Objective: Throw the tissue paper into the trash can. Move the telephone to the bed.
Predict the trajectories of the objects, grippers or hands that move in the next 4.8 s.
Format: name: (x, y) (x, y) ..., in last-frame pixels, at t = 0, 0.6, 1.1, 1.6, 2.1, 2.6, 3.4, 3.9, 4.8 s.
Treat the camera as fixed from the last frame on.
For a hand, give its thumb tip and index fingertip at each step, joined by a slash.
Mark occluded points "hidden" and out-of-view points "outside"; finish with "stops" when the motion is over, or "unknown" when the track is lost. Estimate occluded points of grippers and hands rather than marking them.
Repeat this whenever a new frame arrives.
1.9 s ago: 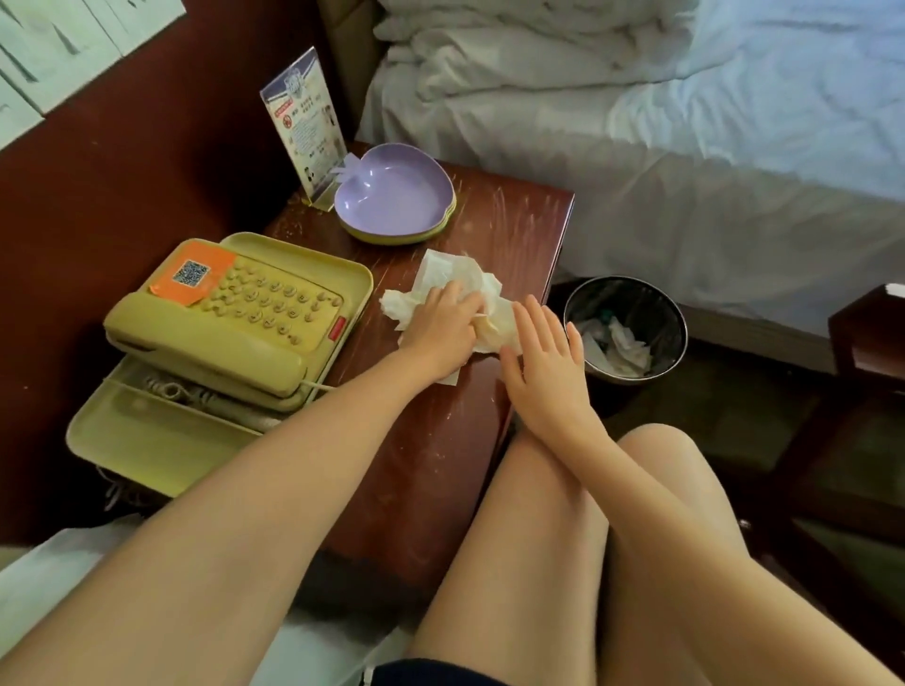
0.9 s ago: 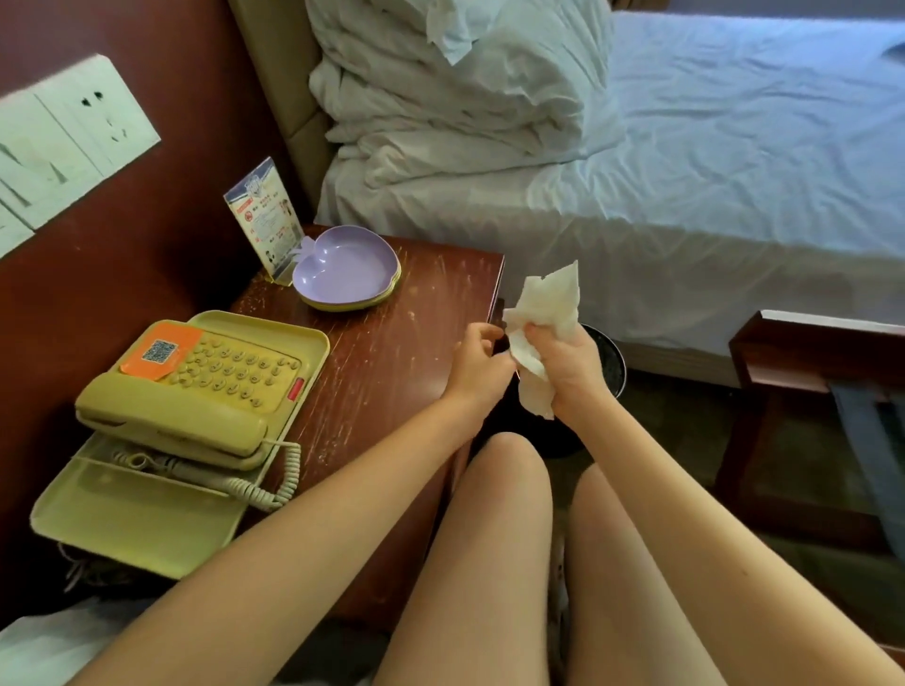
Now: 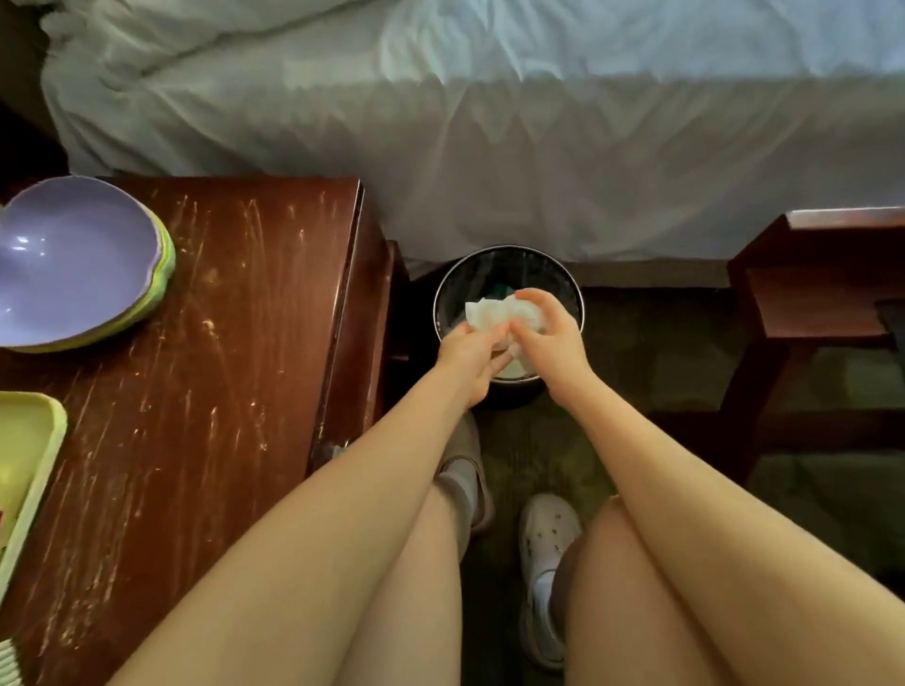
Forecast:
white tissue paper: (502, 317) (498, 349) stops
yellow telephone with tray: (21, 467) (21, 467) (21, 467) (21, 467) (21, 467) (21, 467) (4, 494) outside outside
left hand: (506, 329)/(501, 319) (491, 319)/(472, 312) (478, 310)/(479, 309) (279, 391)/(288, 399) outside outside outside outside outside
right hand: (513, 316)/(511, 291) (506, 315)/(529, 283) (499, 310)/(493, 300) (320, 407)/(295, 403) outside outside outside outside outside

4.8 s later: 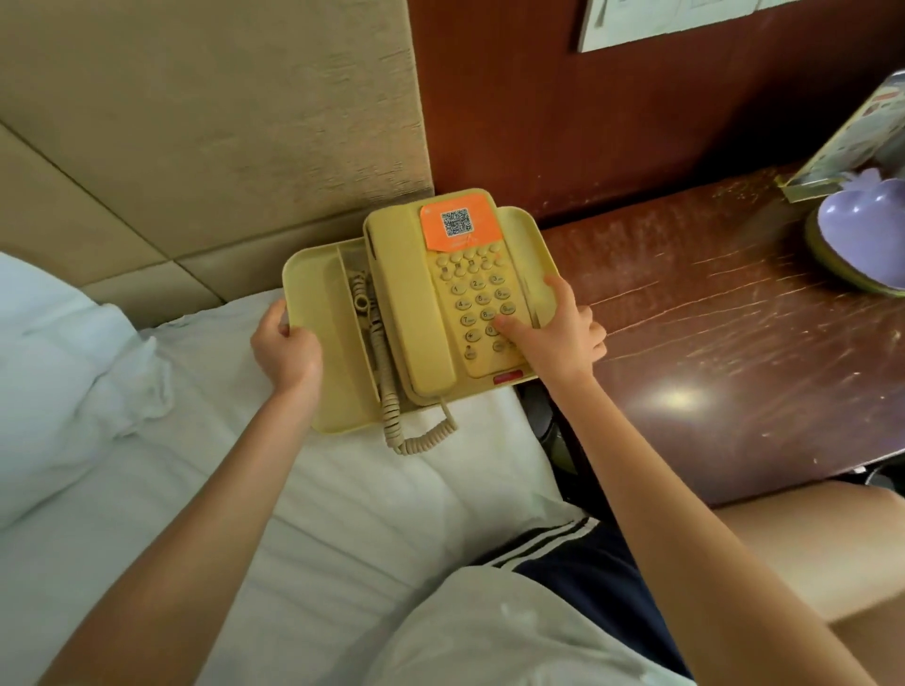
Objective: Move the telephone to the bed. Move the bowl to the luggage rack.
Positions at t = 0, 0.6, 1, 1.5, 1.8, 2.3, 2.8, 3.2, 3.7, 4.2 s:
yellow telephone with tray: (436, 301) (352, 334) (351, 339) (360, 330) stops
purple apple-shaped bowl stack: (868, 235) (868, 235) (868, 235) (868, 235) (868, 235) (868, 235) (868, 235) (868, 235) (890, 232) outside
left hand: (292, 344)/(312, 305) (200, 379)/(213, 340) (206, 353)/(213, 350) (237, 284)/(244, 312) (397, 261)/(399, 290) (643, 266)/(644, 275) (815, 279)/(825, 289) (844, 238)/(803, 237) (838, 251)/(816, 236) (846, 275)/(827, 251)
right hand: (494, 310)/(548, 273) (401, 348)/(458, 307) (399, 346)/(464, 312) (433, 324)/(470, 303) (505, 301)/(504, 300) (738, 286)/(737, 278) outside/(901, 307) outside outside outside

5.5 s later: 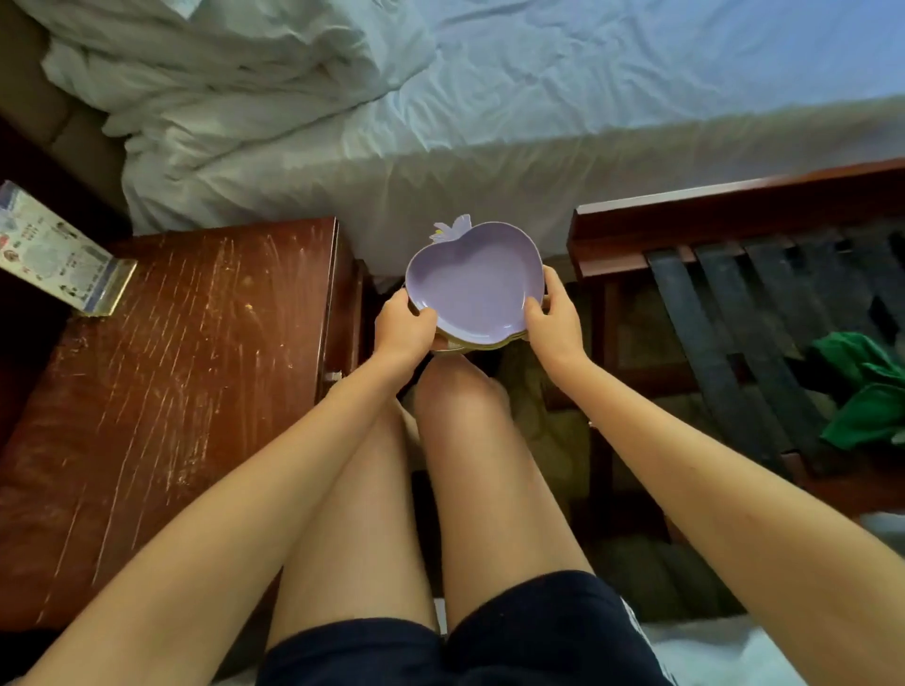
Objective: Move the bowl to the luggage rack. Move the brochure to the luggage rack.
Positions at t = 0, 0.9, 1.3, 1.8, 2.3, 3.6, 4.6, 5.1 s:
purple apple-shaped bowl stack: (475, 283) (687, 287) (714, 285) stops
brochure in acrylic stand: (57, 252) (57, 252) (57, 252) (57, 252) (57, 252) (57, 252) (40, 266) (165, 266)
left hand: (431, 312)/(437, 303) (674, 321)/(646, 279) (706, 322)/(681, 274) (673, 322)/(646, 295) (560, 305)/(547, 293) (129, 320)/(128, 322) (60, 300)/(65, 298) (156, 296)/(164, 290)
right hand: (530, 301)/(520, 271) (732, 314)/(746, 291) (740, 313)/(767, 297) (738, 321)/(745, 328) (602, 295)/(595, 298) (285, 276)/(290, 275) (267, 281)/(265, 282) (295, 273)/(297, 274)

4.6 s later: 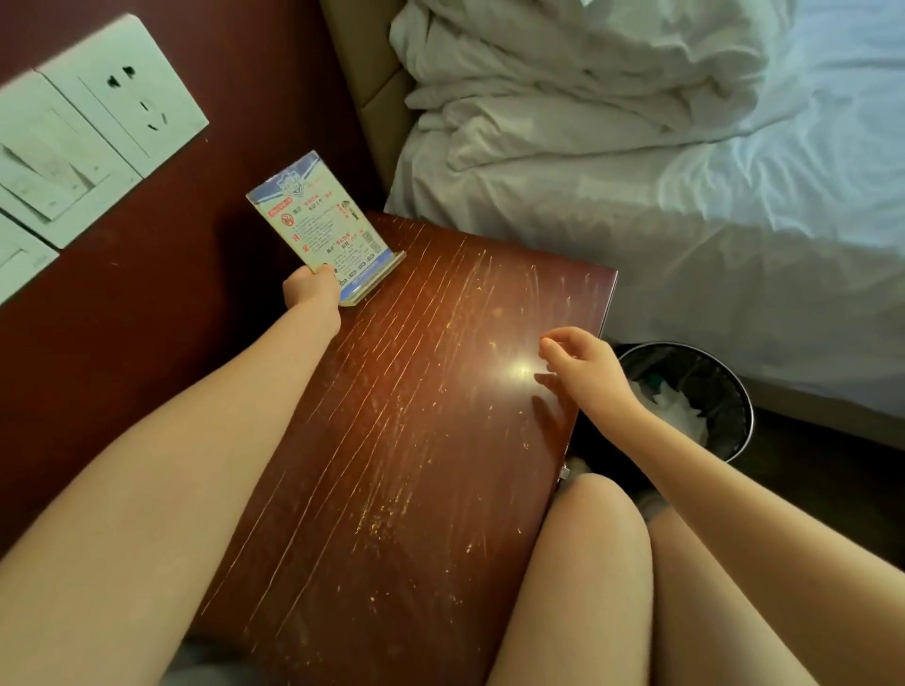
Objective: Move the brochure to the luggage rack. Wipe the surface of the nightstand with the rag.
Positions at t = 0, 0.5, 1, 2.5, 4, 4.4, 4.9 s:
brochure in acrylic stand: (322, 229) (437, 272) (585, 349) outside outside outside outside
left hand: (326, 269)/(328, 266) (423, 309)/(428, 302) (558, 391)/(573, 389) outside outside outside outside
right hand: (542, 337)/(537, 335) (599, 353)/(589, 348) (689, 397)/(665, 399) outside outside outside unknown

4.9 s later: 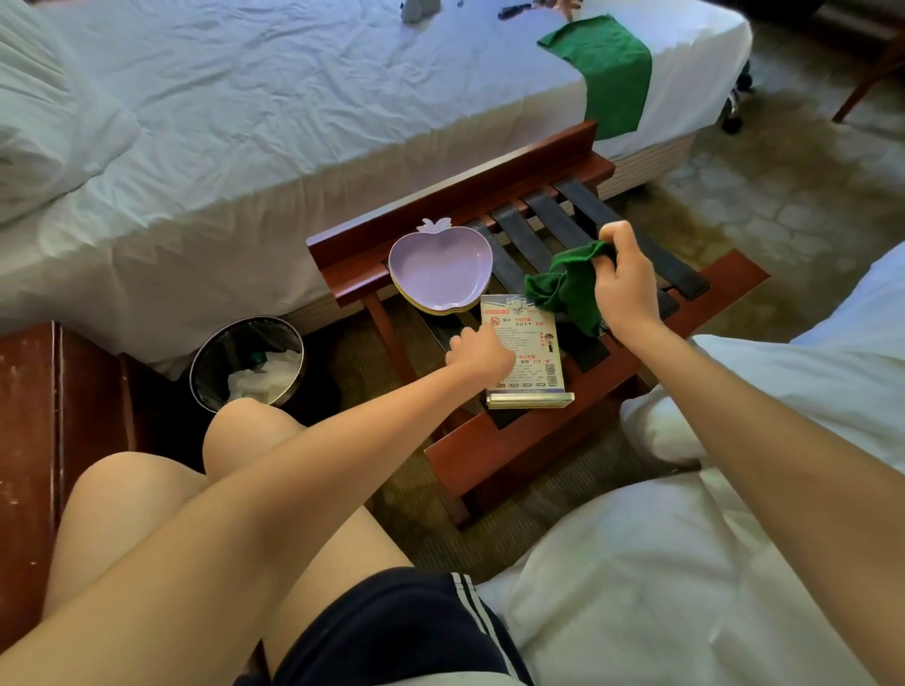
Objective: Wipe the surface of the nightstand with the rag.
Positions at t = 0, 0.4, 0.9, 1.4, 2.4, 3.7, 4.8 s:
brochure in acrylic stand: (526, 352) (502, 361) (502, 361) (502, 361) hidden hidden hidden
green rag: (568, 283) (540, 272) (465, 297) (245, 342) outside outside outside
left hand: (501, 351)/(486, 334) (576, 321)/(525, 277) (456, 265)/(465, 268) (202, 273)/(259, 289) outside outside outside
right hand: (599, 252)/(596, 241) (559, 230)/(552, 215) (520, 230)/(523, 228) (281, 262)/(285, 279) outside outside outside

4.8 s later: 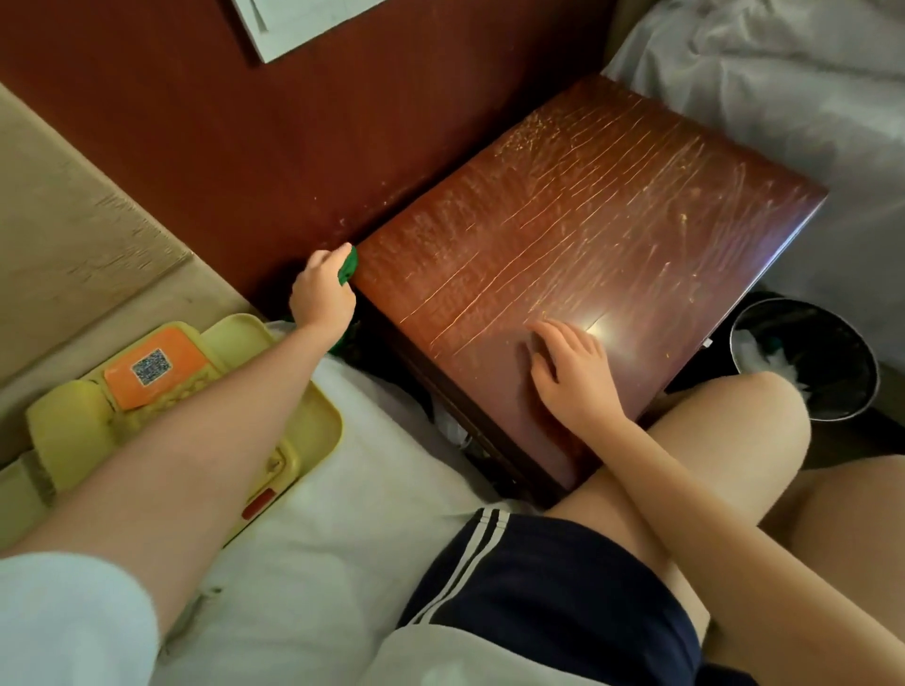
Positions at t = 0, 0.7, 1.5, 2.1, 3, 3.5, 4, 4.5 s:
green rag: (348, 265) (392, 322) (362, 273) (372, 331) (405, 320) (357, 252) (378, 281) (379, 306)
left hand: (336, 285)/(345, 246) (411, 345)/(395, 296) (355, 280)/(359, 257) (378, 290)/(389, 270) (400, 329)/(411, 296) (344, 254)/(353, 232) (368, 292)/(381, 265) (373, 280)/(391, 255)
right hand: (537, 353)/(529, 324) (539, 361)/(534, 328) (540, 366)/(533, 336) (541, 366)/(533, 332) (552, 353)/(551, 324) stops

